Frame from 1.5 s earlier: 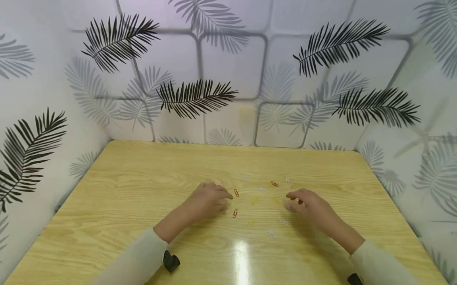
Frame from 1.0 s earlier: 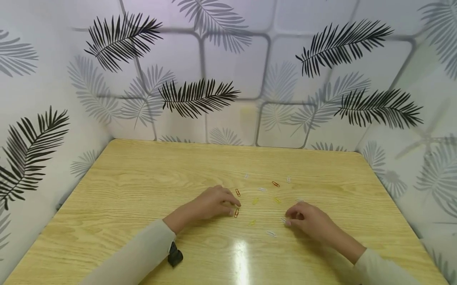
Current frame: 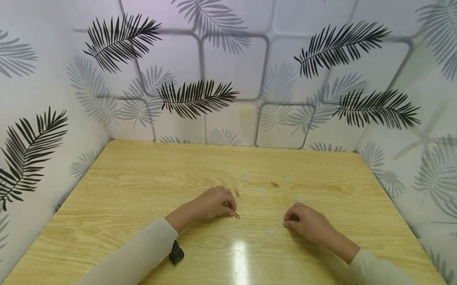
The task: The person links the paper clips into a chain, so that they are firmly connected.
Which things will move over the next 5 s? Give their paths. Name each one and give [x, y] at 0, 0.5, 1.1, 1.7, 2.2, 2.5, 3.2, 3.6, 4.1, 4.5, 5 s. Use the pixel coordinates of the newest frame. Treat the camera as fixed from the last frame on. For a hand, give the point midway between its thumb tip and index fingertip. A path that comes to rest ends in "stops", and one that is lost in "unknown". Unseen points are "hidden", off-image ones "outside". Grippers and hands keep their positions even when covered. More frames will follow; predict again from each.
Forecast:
red paper clip: [237, 215] [236, 214] [237, 209] [239, 203] [244, 204] [247, 205] [249, 205] [249, 203] [247, 200] [250, 201] [250, 203]
white paper clip: [283, 222] [280, 217] [276, 211] [266, 209] [260, 203] [256, 204] [253, 206] [254, 205] [256, 202] stops
left hand: [236, 208] [234, 208] [237, 203] [237, 198] [241, 199] [243, 201] [245, 200] [244, 198] [243, 196] [245, 193] [250, 196]
right hand: [282, 217] [282, 215] [273, 208] [264, 204] [262, 200] [257, 202] [254, 205] [256, 203] [260, 199] [259, 196] [257, 196]

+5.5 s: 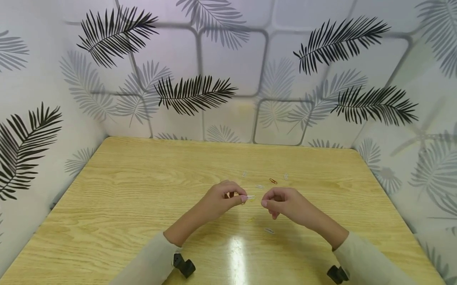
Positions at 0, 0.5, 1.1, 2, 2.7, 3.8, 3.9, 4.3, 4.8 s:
red paper clip: [243, 202] [240, 203] hidden hidden [233, 201] [233, 206] [233, 206] [234, 207] hidden
white paper clip: [250, 196] [246, 197] [247, 198] [248, 200] [251, 204] stops
white paper clip: [269, 230] [269, 230] [270, 232] [267, 231] [264, 216] [256, 208] stops
right hand: [260, 199] [270, 219] [268, 227] [268, 226] [264, 210] [258, 204] stops

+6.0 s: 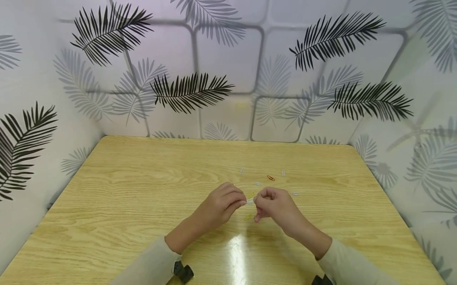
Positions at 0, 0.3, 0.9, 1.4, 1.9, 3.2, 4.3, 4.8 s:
red paper clip: hidden hidden hidden hidden [258, 198] [240, 198] [239, 203] [244, 203]
white paper clip: [248, 202] [247, 201] [244, 195] [244, 192] [253, 192] [242, 192] [242, 195] [244, 197]
white paper clip: [251, 200] [250, 201] [251, 196] [253, 192] [254, 190] [245, 188] stops
left hand: [245, 198] [244, 197] [241, 191] stops
right hand: [254, 197] [253, 197] [254, 195] [257, 191] [257, 189] [278, 183] [271, 192] [271, 192]

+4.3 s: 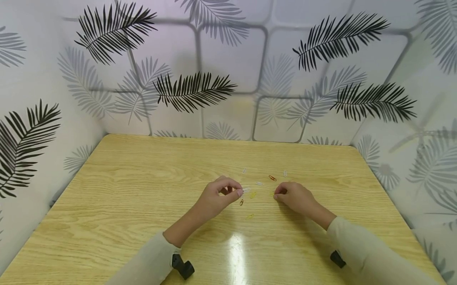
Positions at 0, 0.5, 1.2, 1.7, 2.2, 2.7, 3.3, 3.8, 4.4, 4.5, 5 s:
yellow paper clip: [274, 195] [274, 195] [266, 186] [257, 191] [252, 194] [252, 195] [252, 194] [254, 192] [252, 190] [252, 191] [247, 190]
right hand: [272, 192] [273, 192] [266, 184] [257, 187] [254, 190] [254, 191] [254, 189] [257, 186] stops

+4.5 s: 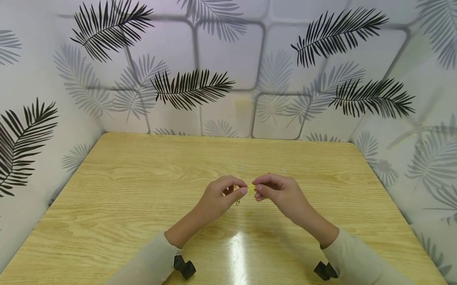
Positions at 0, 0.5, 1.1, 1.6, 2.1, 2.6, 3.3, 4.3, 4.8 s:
yellow paper clip: [251, 188] [246, 187] [245, 186] [245, 185] [243, 184] [244, 181] [246, 184] stops
yellow paper clip: [249, 214] [249, 214] [249, 214] [250, 213] [251, 211] [254, 190] [257, 181] [251, 185] [250, 186]
right hand: [254, 182] [253, 182] [250, 203] [251, 209] [252, 206] [255, 186] [259, 175] [253, 181] [251, 179]

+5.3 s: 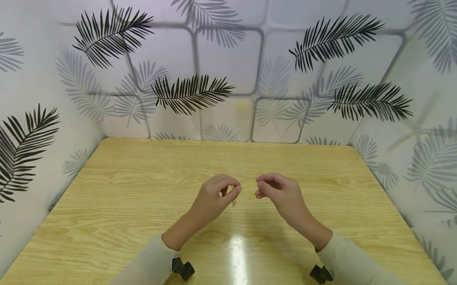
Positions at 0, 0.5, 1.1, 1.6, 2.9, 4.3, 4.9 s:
red paper clip: [233, 203] [236, 201] [247, 206] [245, 208] [244, 201] [242, 203] [235, 209]
yellow paper clip: [253, 186] [253, 186] [250, 184] [246, 188] [242, 184] [244, 186] [245, 189]
yellow paper clip: [251, 196] [251, 196] hidden hidden [253, 195] [258, 183] [249, 187]
right hand: [255, 179] [256, 177] [253, 180] [250, 181] [252, 188] [259, 177] [251, 182]

